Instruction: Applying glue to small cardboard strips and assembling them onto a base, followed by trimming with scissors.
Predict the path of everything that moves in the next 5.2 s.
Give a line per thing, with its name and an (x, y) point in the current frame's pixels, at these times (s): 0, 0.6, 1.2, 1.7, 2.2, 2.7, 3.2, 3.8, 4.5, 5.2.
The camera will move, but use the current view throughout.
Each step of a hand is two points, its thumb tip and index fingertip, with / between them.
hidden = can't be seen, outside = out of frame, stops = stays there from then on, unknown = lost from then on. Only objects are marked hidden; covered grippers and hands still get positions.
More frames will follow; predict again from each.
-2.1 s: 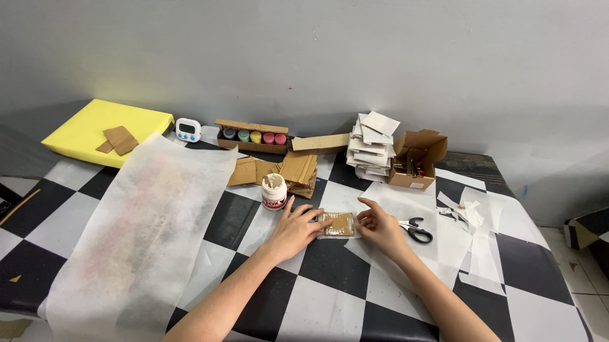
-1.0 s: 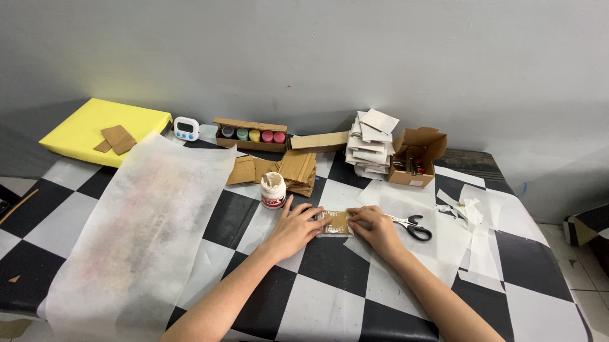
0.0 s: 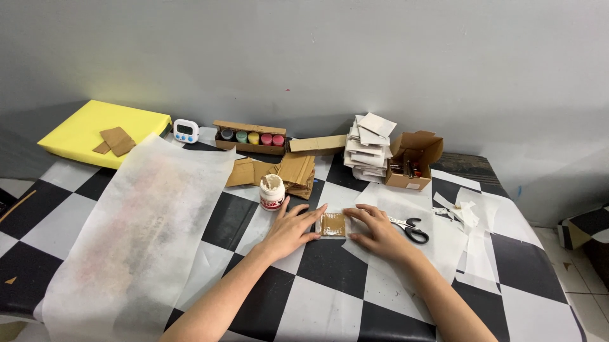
small cardboard piece wrapped in white paper: (333, 225) (333, 225) (332, 220) (336, 226) (332, 228) (334, 230) (331, 234) (331, 237) (330, 236) (335, 226)
left hand: (320, 236)/(326, 207) (320, 234)/(325, 205) (313, 227)/(312, 218) (314, 219)/(318, 214) (317, 216)/(319, 228) (321, 217)/(319, 235) (314, 216)/(314, 231) (316, 217)/(313, 234) (315, 216)/(313, 235) (317, 217)/(314, 240)
right hand: (351, 236)/(347, 217) (356, 235)/(345, 215) (357, 219)/(356, 203) (353, 224)/(361, 198) (350, 224)/(346, 226) (352, 223)/(350, 233) (349, 227)/(346, 237) (350, 225)/(350, 242) (345, 229)/(349, 249) (346, 228)/(351, 247)

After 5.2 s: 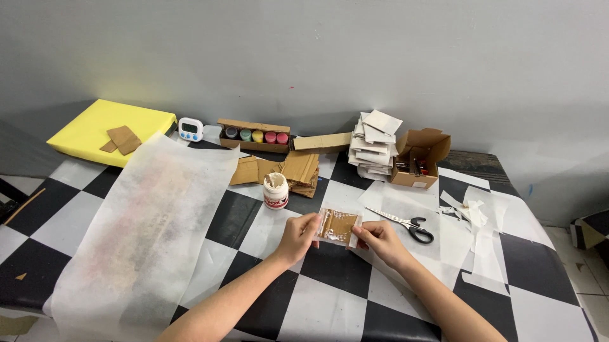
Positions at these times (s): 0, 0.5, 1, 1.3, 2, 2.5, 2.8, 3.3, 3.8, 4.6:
left hand: (320, 216)/(317, 240) (321, 216)/(317, 238) (321, 216)/(316, 239) (320, 214)/(316, 237) (323, 209)/(326, 233) (320, 219)/(327, 223) (329, 215)/(338, 219) (327, 216)/(330, 209) (325, 217)/(327, 214) (326, 226)/(330, 220)
right hand: (350, 227)/(356, 247) (351, 228)/(347, 248) (354, 225)/(349, 245) (352, 229)/(347, 248) (357, 227)/(351, 243) (361, 221)/(350, 228) (359, 222)/(354, 232) (361, 222)/(353, 218) (359, 220)/(350, 217) (355, 227)/(349, 220)

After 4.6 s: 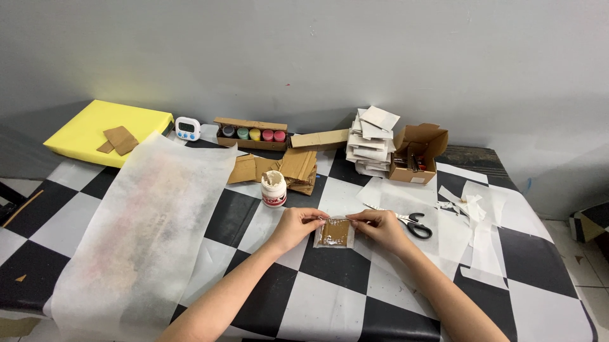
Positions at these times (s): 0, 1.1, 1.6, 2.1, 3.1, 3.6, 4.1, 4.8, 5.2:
left hand: (324, 222)/(328, 216) (330, 232)/(335, 223) (331, 229)/(329, 230) (332, 235)/(336, 227) (323, 259)/(334, 212) (326, 242)/(331, 204) (331, 236)/(336, 208) (329, 232)/(335, 206) (325, 232)/(332, 203)
right hand: (353, 223)/(347, 216) (350, 228)/(343, 224) (354, 233)/(345, 231) (353, 238)/(345, 230) (350, 251)/(342, 229) (349, 241)/(343, 216) (334, 240)/(338, 217) (337, 237)/(340, 215) (340, 235)/(343, 216)

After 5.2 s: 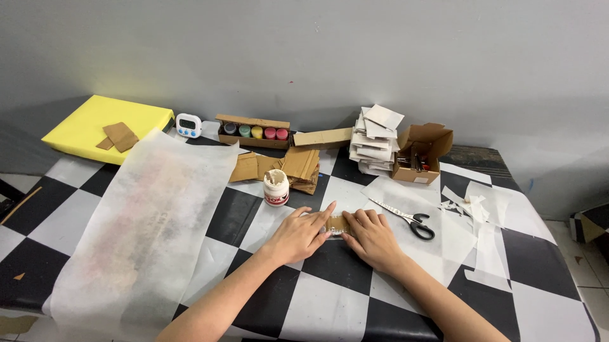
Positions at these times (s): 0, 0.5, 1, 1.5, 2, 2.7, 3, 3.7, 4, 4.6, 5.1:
small cardboard piece wrapped in white paper: (337, 225) (336, 225) (336, 226) (336, 226) (335, 223) (335, 221) (336, 215) stops
left hand: (328, 232)/(335, 204) (327, 233)/(334, 201) (313, 223)/(325, 194) (303, 227)/(326, 205) (314, 228)/(330, 205) (312, 229)/(316, 222) (313, 226)/(316, 217) (314, 225)/(319, 218) (316, 229)/(321, 213) (319, 216)/(318, 212) (320, 217)/(318, 217)
right hand: (343, 236)/(345, 216) (346, 235)/(345, 212) (363, 233)/(351, 210) (366, 231)/(349, 208) (361, 232)/(348, 213) (359, 232)/(352, 224) (358, 231)/(352, 218) (358, 222)/(354, 217) (361, 218)/(360, 216) (357, 223)/(353, 214) (352, 222)/(353, 223)

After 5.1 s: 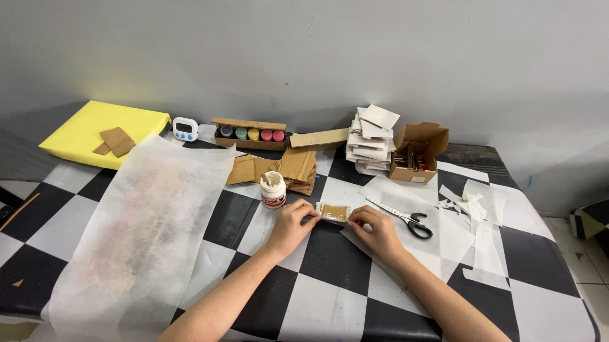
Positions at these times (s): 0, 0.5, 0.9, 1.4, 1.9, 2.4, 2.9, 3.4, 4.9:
small cardboard piece wrapped in white paper: (333, 213) (334, 213) (332, 211) (330, 225) (333, 223) (334, 227) (331, 225) (345, 208) (381, 115)
left hand: (318, 217)/(315, 218) (319, 220)/(319, 218) (317, 219)/(321, 216) (324, 230)/(327, 217) (333, 222)/(334, 212) (330, 218)/(331, 217) (323, 212)/(323, 210) (320, 208)/(306, 180) (329, 220)/(324, 223)
right hand: (349, 222)/(350, 223) (346, 225)/(350, 225) (348, 224)/(348, 217) (344, 227)/(341, 229) (343, 223)/(343, 222) (345, 224)/(344, 206) (350, 222)/(350, 215) (366, 208)/(367, 204) (400, 107)/(400, 104)

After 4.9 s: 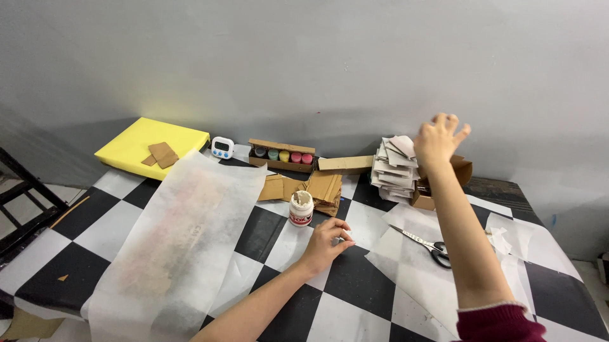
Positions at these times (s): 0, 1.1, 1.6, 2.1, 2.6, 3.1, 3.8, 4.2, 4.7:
black-handled scissors: (426, 246) (423, 246) (422, 249) (419, 244) (405, 248) stops
small translucent white paper sheet: (427, 266) (427, 266) (414, 270) (396, 269) (382, 267) stops
left hand: (354, 242)/(349, 244) (362, 265)/(363, 251) (406, 290)/(394, 251) (366, 284)/(374, 246) (347, 224)/(348, 211) (336, 219)/(335, 203) (326, 221)/(330, 206) (325, 227)/(328, 208) (335, 223)/(334, 195)
right hand: (424, 139)/(424, 136) (421, 252)/(424, 241) (415, 254)/(425, 250) (415, 252)/(419, 243) (404, 252)/(404, 245) stops

